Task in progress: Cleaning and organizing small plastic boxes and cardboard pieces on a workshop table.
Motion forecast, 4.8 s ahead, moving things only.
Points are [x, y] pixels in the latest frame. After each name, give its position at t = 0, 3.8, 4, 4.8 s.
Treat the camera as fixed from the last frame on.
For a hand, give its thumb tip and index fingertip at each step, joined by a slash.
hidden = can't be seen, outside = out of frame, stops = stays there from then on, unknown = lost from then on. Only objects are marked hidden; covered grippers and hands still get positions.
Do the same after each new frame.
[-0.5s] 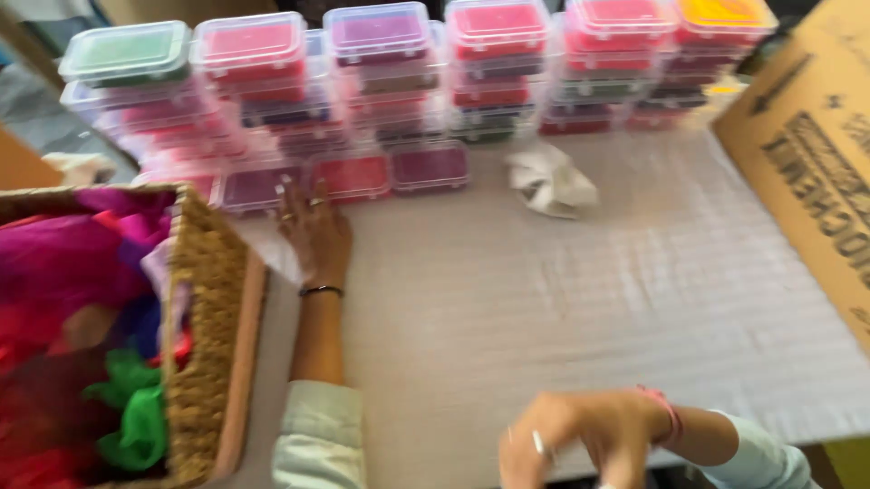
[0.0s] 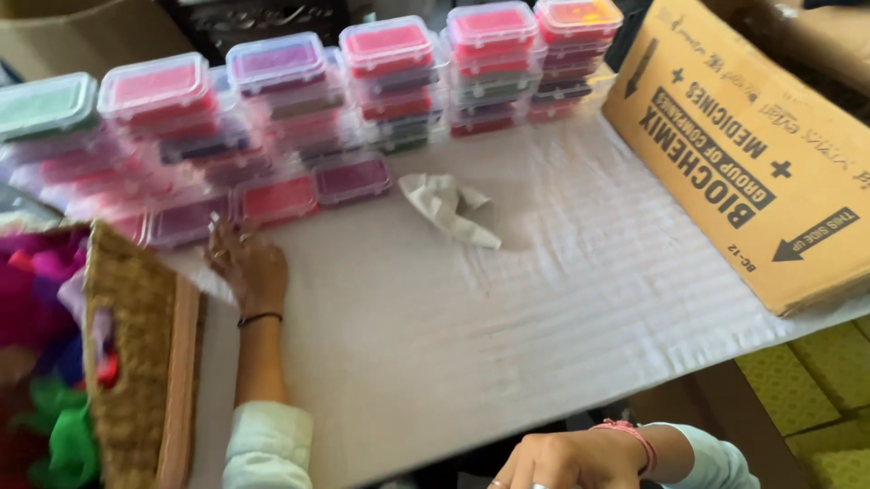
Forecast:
white wiping cloth: [447, 208] [387, 266] [382, 277] [423, 244]
left hand: [267, 243]/[245, 217] [442, 279]/[438, 257] [438, 298]/[435, 272] [359, 277]/[396, 275]

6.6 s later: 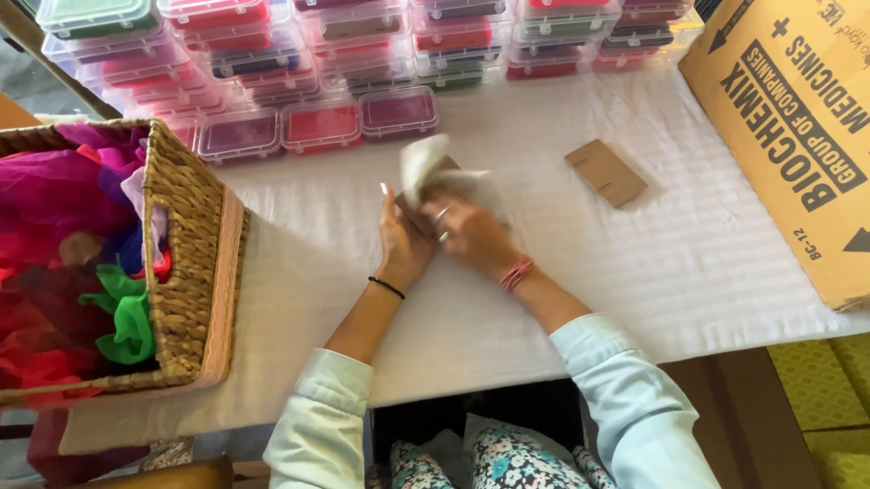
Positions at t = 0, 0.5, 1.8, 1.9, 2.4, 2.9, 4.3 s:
white wiping cloth: [435, 171] [410, 200] [410, 197] [411, 197] [418, 172] [429, 165] [422, 170]
brown cardboard piece: [424, 200] [435, 184] [437, 183] [444, 182] [435, 187] [421, 199] [449, 179]
right hand: [443, 223]/[426, 201] [419, 243]/[407, 222] [417, 245]/[416, 227] [412, 242]/[412, 219] [421, 228]/[417, 198] [429, 217]/[432, 189] [420, 226]/[417, 189]

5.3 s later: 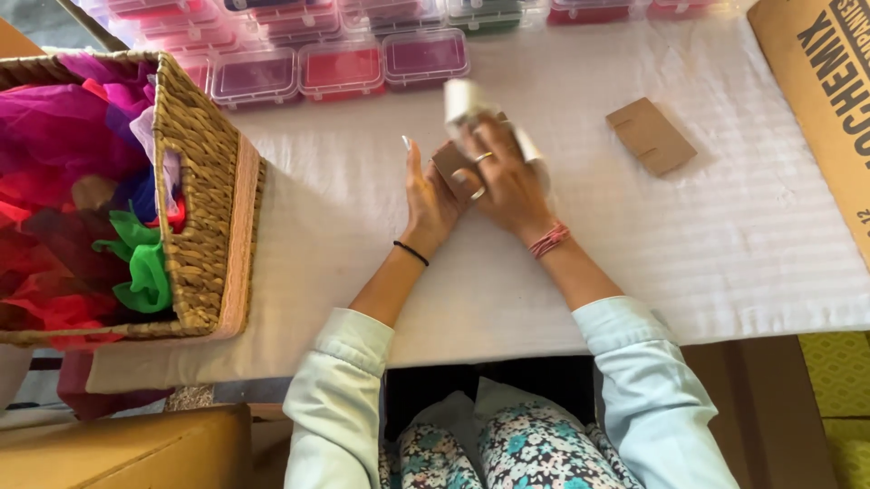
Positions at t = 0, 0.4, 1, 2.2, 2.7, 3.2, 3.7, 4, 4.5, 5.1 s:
white wiping cloth: [476, 115] [448, 138] [473, 114] [465, 136] [451, 140] [444, 148] [457, 132] [449, 151] [446, 145] [484, 121]
brown cardboard piece: [459, 160] [488, 147] [455, 155] [456, 153] [478, 136] [479, 143] [489, 137] [482, 145] [483, 142] [457, 167]
right hand: [453, 177]/[460, 129] [428, 209]/[434, 154] [443, 188]/[454, 134] [437, 209]/[444, 152] [433, 211]/[438, 159] [427, 216]/[429, 162] [439, 200]/[439, 151] [437, 215]/[436, 166] [431, 219]/[432, 162] [453, 188]/[470, 140]

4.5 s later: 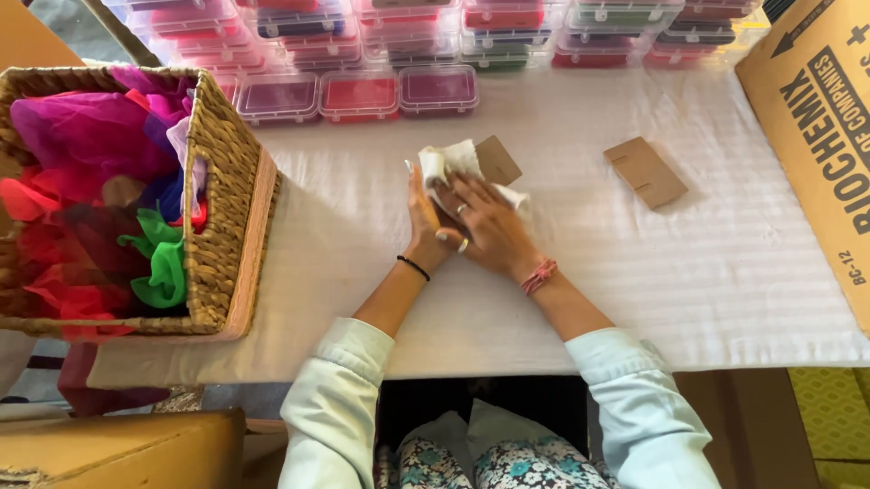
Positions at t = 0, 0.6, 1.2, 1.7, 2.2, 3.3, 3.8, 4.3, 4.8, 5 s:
white wiping cloth: [457, 166] [493, 145] [466, 168] [455, 165] [479, 144] [479, 153] [470, 155] [481, 152] [469, 160] [474, 143]
brown cardboard piece: [491, 164] [465, 187] [491, 166] [495, 165] [459, 187] [456, 176] [467, 169] [463, 178] [493, 162] [478, 171]
left hand: [407, 168]/[461, 163] [411, 168]/[470, 164] [407, 167]/[462, 162] [411, 169]/[460, 164] [409, 170]/[462, 165] [402, 161]/[459, 154] [400, 159]/[459, 155] [419, 162]/[463, 155] [430, 165]/[465, 162] [429, 168]/[464, 167]
right hand: [439, 234]/[442, 181] [461, 206]/[478, 162] [448, 231]/[453, 179] [440, 231]/[442, 178] [455, 207]/[465, 159] [449, 224]/[461, 167] [442, 227]/[451, 169] [453, 225]/[463, 165] [445, 233]/[452, 176] [449, 215]/[456, 160]

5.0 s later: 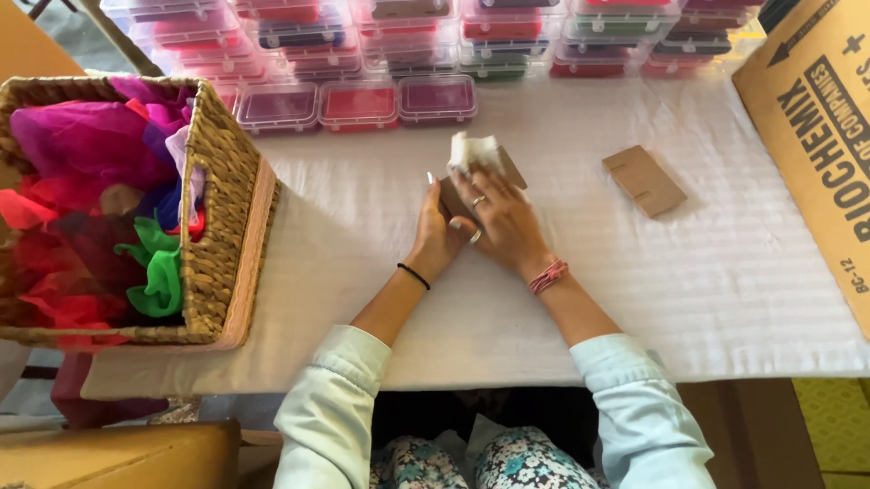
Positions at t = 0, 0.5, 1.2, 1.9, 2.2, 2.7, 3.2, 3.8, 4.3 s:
white wiping cloth: [476, 155] [493, 148] [458, 181] [519, 143] [525, 151] [482, 166] [498, 159] [529, 187] [537, 199]
brown cardboard piece: [478, 182] [465, 191] [491, 178] [478, 194] [486, 181] [456, 205] [470, 212] [464, 204] [463, 205]
left hand: [430, 178]/[465, 178] [435, 176]/[471, 175] [427, 180]/[467, 179] [441, 177]/[474, 174] [455, 183]/[457, 167] [427, 179]/[475, 169] [432, 179]/[484, 174] [413, 177]/[470, 164] [411, 178]/[470, 164]
right hand: [449, 225]/[458, 171] [458, 215]/[469, 162] [437, 252]/[444, 196] [495, 185]/[508, 142] [526, 184]/[525, 147] [481, 200]/[479, 161] [503, 197]/[498, 159] [547, 170]/[545, 164] [549, 176]/[555, 188]

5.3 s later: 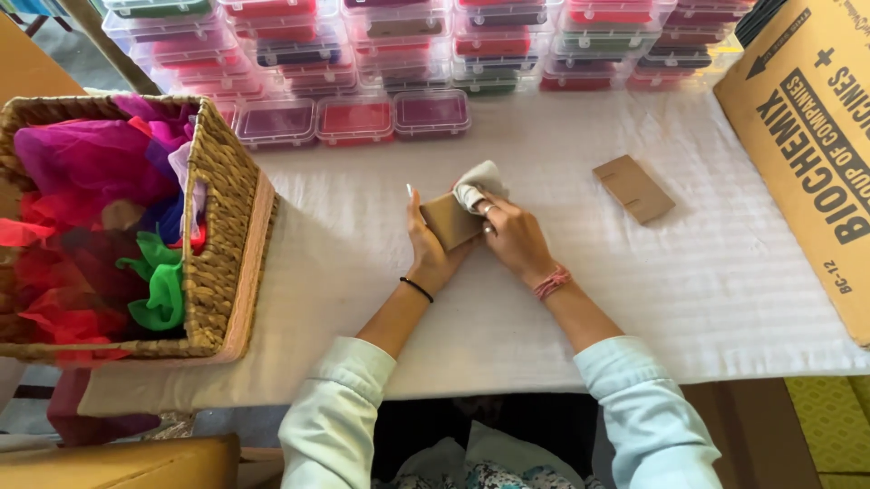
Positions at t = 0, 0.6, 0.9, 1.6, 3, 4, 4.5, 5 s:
white wiping cloth: [478, 186] [454, 217] [469, 197] [438, 214] [483, 185] [509, 157] [493, 178] [562, 143]
brown cardboard piece: [451, 219] [443, 210] [447, 217] [456, 204] [491, 194] [481, 201] [476, 199] [484, 193]
left hand: [406, 189]/[463, 178] [404, 193]/[459, 176] [403, 190]/[459, 175] [399, 191]/[460, 176] [480, 219]/[475, 211] [480, 216]/[482, 196] [479, 216]/[480, 192] [477, 214]/[479, 187]
right hand: [485, 228]/[471, 207] [462, 243]/[457, 225] [478, 228]/[466, 207] [460, 236]/[448, 222] [501, 214]/[491, 208] [517, 199]/[511, 182] [501, 208]/[497, 196] [542, 187]/[542, 162]

